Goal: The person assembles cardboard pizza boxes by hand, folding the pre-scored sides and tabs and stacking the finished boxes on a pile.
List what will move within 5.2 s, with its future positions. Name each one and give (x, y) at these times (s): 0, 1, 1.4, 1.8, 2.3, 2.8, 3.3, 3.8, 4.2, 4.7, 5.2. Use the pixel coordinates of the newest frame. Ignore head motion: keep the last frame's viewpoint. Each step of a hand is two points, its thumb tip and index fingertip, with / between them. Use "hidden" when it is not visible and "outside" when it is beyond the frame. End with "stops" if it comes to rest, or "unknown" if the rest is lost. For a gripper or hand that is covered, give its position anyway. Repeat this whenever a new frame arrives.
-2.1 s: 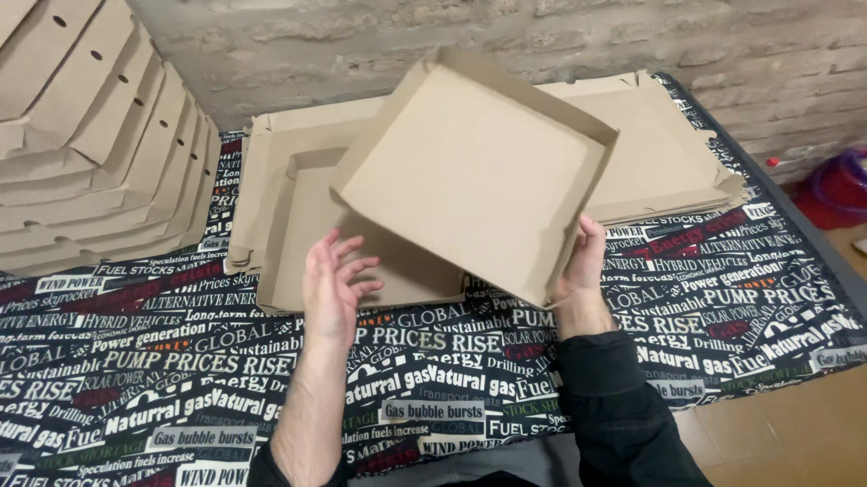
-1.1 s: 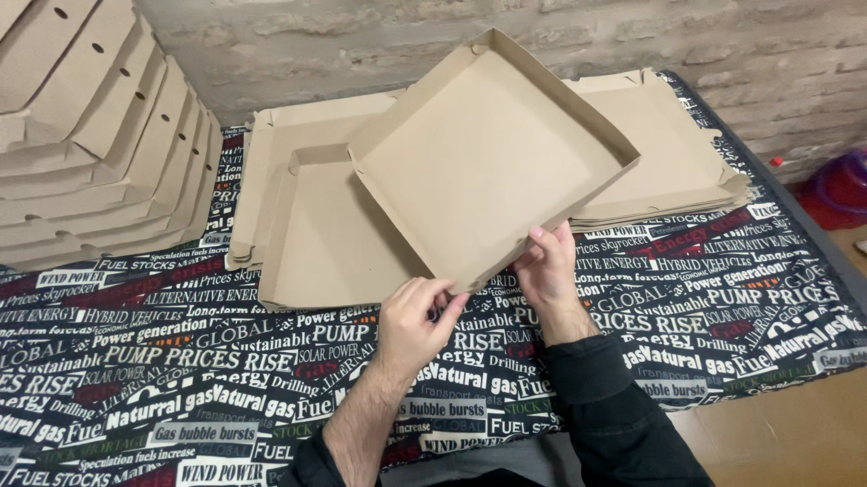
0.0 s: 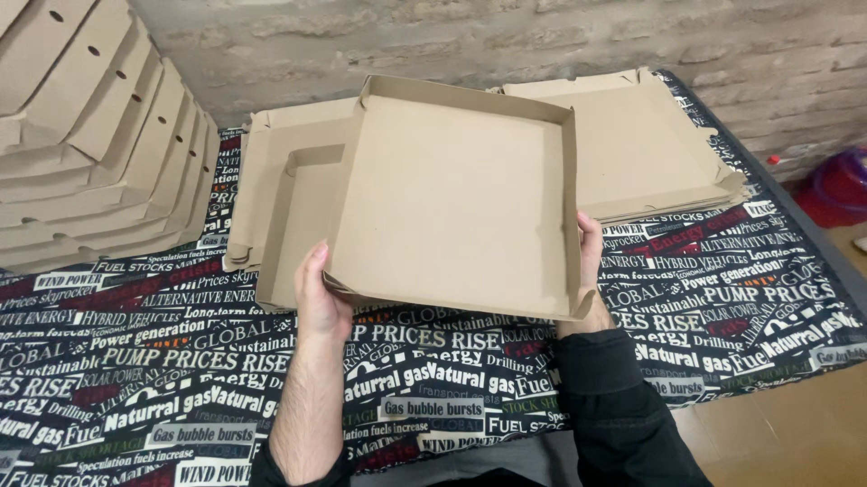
folded cardboard box tray: (458, 198) (543, 138) (535, 144) (447, 187) (482, 164) (563, 144) (504, 141) (426, 80) (420, 100) (360, 70) (332, 146)
folded cardboard box base: (301, 216) (301, 216) (301, 216) (301, 216) (359, 236) (362, 230) (372, 299) (372, 314) (370, 314) (370, 311) (368, 306)
left hand: (322, 247)/(332, 244) (303, 253)/(332, 274) (433, 324)/(420, 301) (427, 311)/(419, 300) (423, 311)/(420, 302) (405, 317)/(404, 311) (412, 397)/(429, 392) (421, 421)/(433, 414) (433, 422)/(424, 420) (442, 414)/(433, 412) (439, 411)/(433, 409)
right hand: (589, 218)/(562, 210) (620, 209)/(592, 200) (621, 210)/(593, 201) (562, 212)/(539, 214) (582, 211)/(557, 204) (626, 211)/(610, 199) (578, 186)/(566, 173) (500, 103)/(503, 94) (496, 106)/(501, 115) (449, 59)/(463, 50) (418, 127)/(424, 108)

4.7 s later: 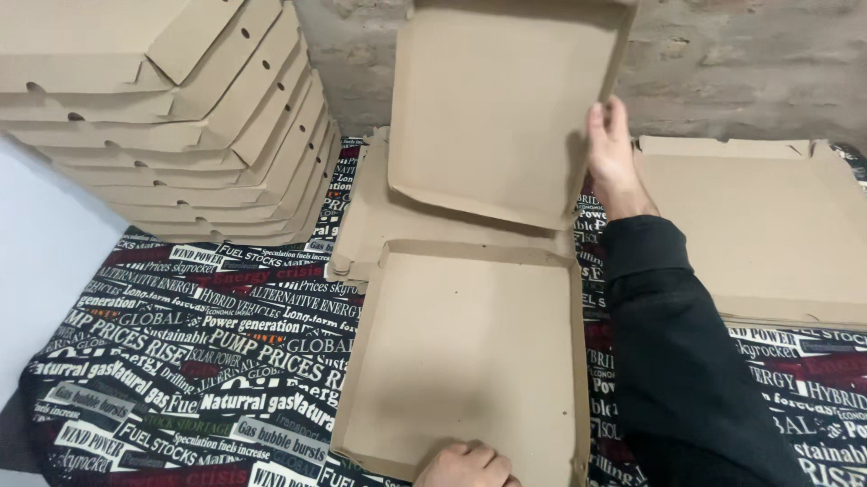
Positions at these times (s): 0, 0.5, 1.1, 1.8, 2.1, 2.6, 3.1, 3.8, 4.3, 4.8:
folded cardboard box tray: (504, 108) (456, 180) stops
cardboard box lid with holes: (759, 227) (759, 227) (759, 227) (759, 227) (759, 227) (759, 227) (772, 219) (842, 317) outside outside
left hand: (512, 486)/(502, 479) (509, 482)/(504, 478) (493, 467)/(508, 451) (543, 464)/(528, 448) (550, 468)/(536, 453) (515, 451)/(527, 457) (517, 450)/(525, 458) (693, 389)/(695, 349) (708, 340)/(704, 327) (709, 345)/(708, 341)
right hand: (597, 105)/(611, 95) (542, 168)/(551, 148) (681, 259)/(678, 245) (707, 316)/(716, 299) (693, 305)/(706, 293) (688, 299)/(703, 286) (709, 308)/(721, 300) (804, 319)/(802, 312) (784, 337)/(787, 339) (770, 340)/(774, 339)

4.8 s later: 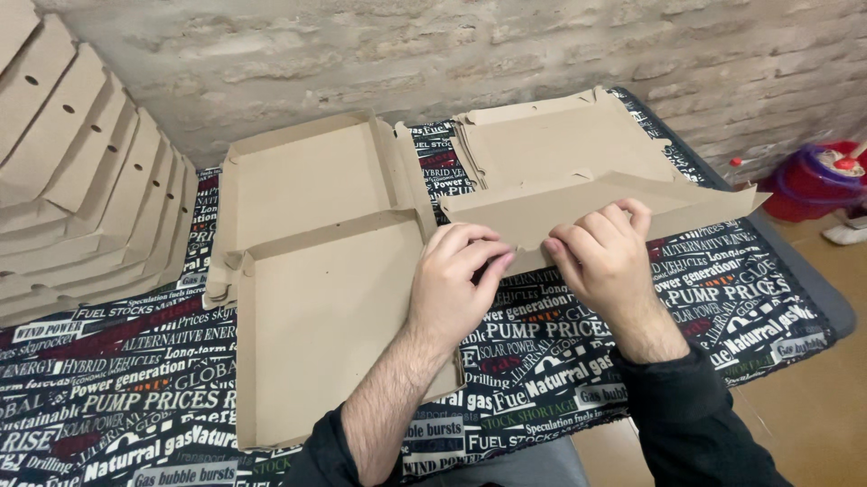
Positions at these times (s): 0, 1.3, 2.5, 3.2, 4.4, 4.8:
cardboard box lid with holes: (596, 207) (489, 229) (486, 178) (475, 176) (467, 204) (484, 196)
left hand: (510, 252)/(508, 249) (367, 308)/(344, 300) (464, 297)/(463, 297) (434, 276)/(399, 261) (476, 340)/(454, 305) (485, 325)/(462, 293)
right hand: (550, 235)/(556, 235) (569, 236)/(545, 241) (530, 228)/(524, 214) (537, 230)/(524, 207) (550, 216)/(529, 211) (551, 219)/(534, 208)

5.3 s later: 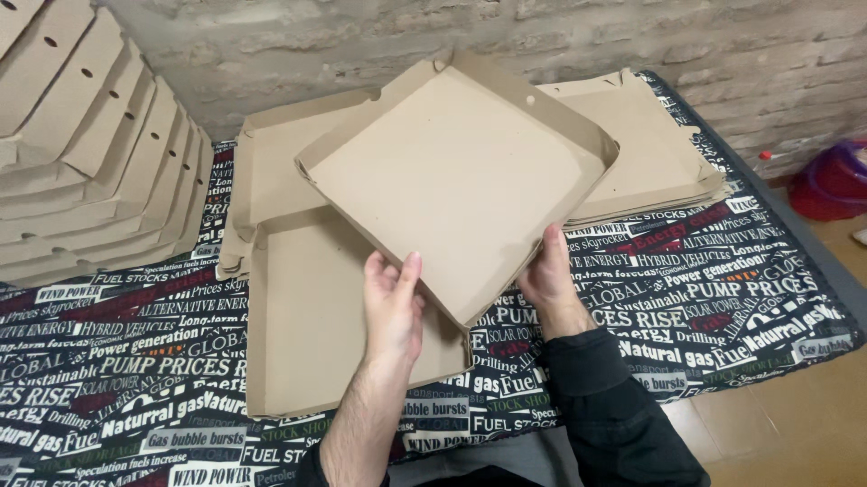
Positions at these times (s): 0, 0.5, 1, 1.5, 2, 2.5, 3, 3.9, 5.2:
folded cardboard box base: (336, 314) (336, 314) (336, 314) (336, 314) (336, 314) (336, 314) (336, 314) (354, 297) (369, 316)
cardboard box lid with holes: (455, 183) (452, 239) (471, 191) (485, 178) (483, 166) (460, 172) (447, 216) (598, 112) (405, 183)
left hand: (412, 261)/(389, 248) (330, 253)/(316, 247) (357, 270)/(333, 261) (487, 297)/(485, 297) (498, 296)/(496, 295) (425, 260)/(387, 236) (320, 258)/(318, 232) (312, 425)/(233, 335) (316, 450)/(265, 369)
right hand: (556, 206)/(527, 187) (629, 201)/(584, 175) (585, 193)/(559, 189) (583, 202)/(555, 188) (579, 203)/(551, 188) (573, 211)/(542, 192) (601, 223)/(576, 214) (651, 179)/(666, 137) (497, 262)/(481, 205)

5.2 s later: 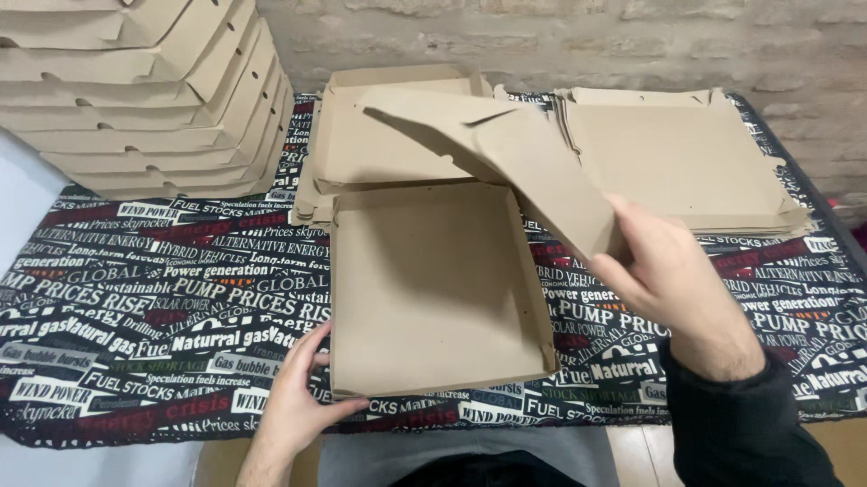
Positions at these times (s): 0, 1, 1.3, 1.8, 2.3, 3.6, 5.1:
folded cardboard box base: (436, 288) (439, 289) (436, 291) (431, 324) (434, 346) hidden hidden
cardboard box lid with holes: (515, 162) (409, 134) (420, 144) (418, 231) (407, 256) (434, 279) (451, 278)
left hand: (365, 406)/(327, 321) (366, 406)/(331, 327) (367, 405)/(331, 327) (367, 405)/(330, 328) (364, 398)/(317, 324) (356, 363)/(319, 318) (551, 354)/(555, 343)
right hand: (595, 256)/(588, 196) (495, 193)/(483, 141) (499, 211)/(501, 171) (470, 280)/(450, 230) (448, 310)/(416, 258) (531, 302)/(549, 266) (559, 341)/(561, 297)

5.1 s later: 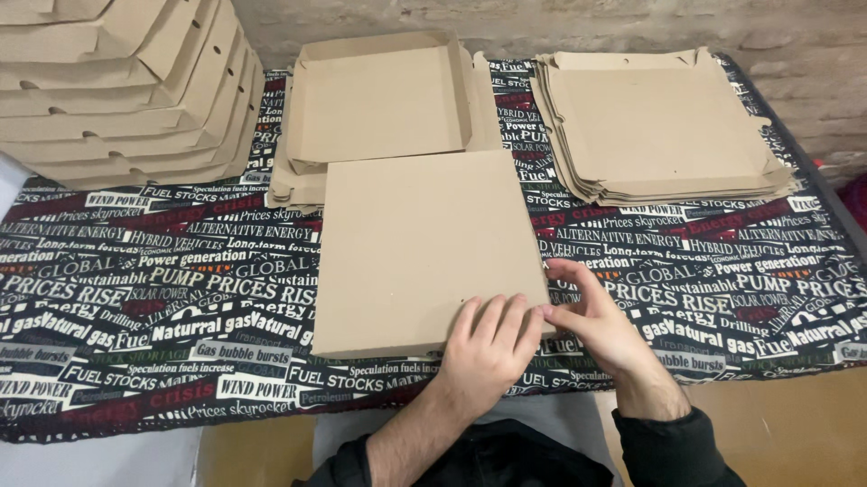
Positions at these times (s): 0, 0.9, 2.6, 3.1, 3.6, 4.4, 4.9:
folded cardboard box tray: (379, 100) (379, 100) (379, 100) (379, 100) (379, 100) (384, 142) (458, 178)
cardboard box lid with holes: (428, 252) (432, 254) outside outside outside stops
left hand: (532, 322)/(536, 311) (385, 282)/(350, 240) outside outside (201, 30)/(182, 12) (399, 206)/(399, 198) (418, 249)/(412, 226)
right hand: (543, 310)/(545, 267) (513, 263)/(515, 229) unknown

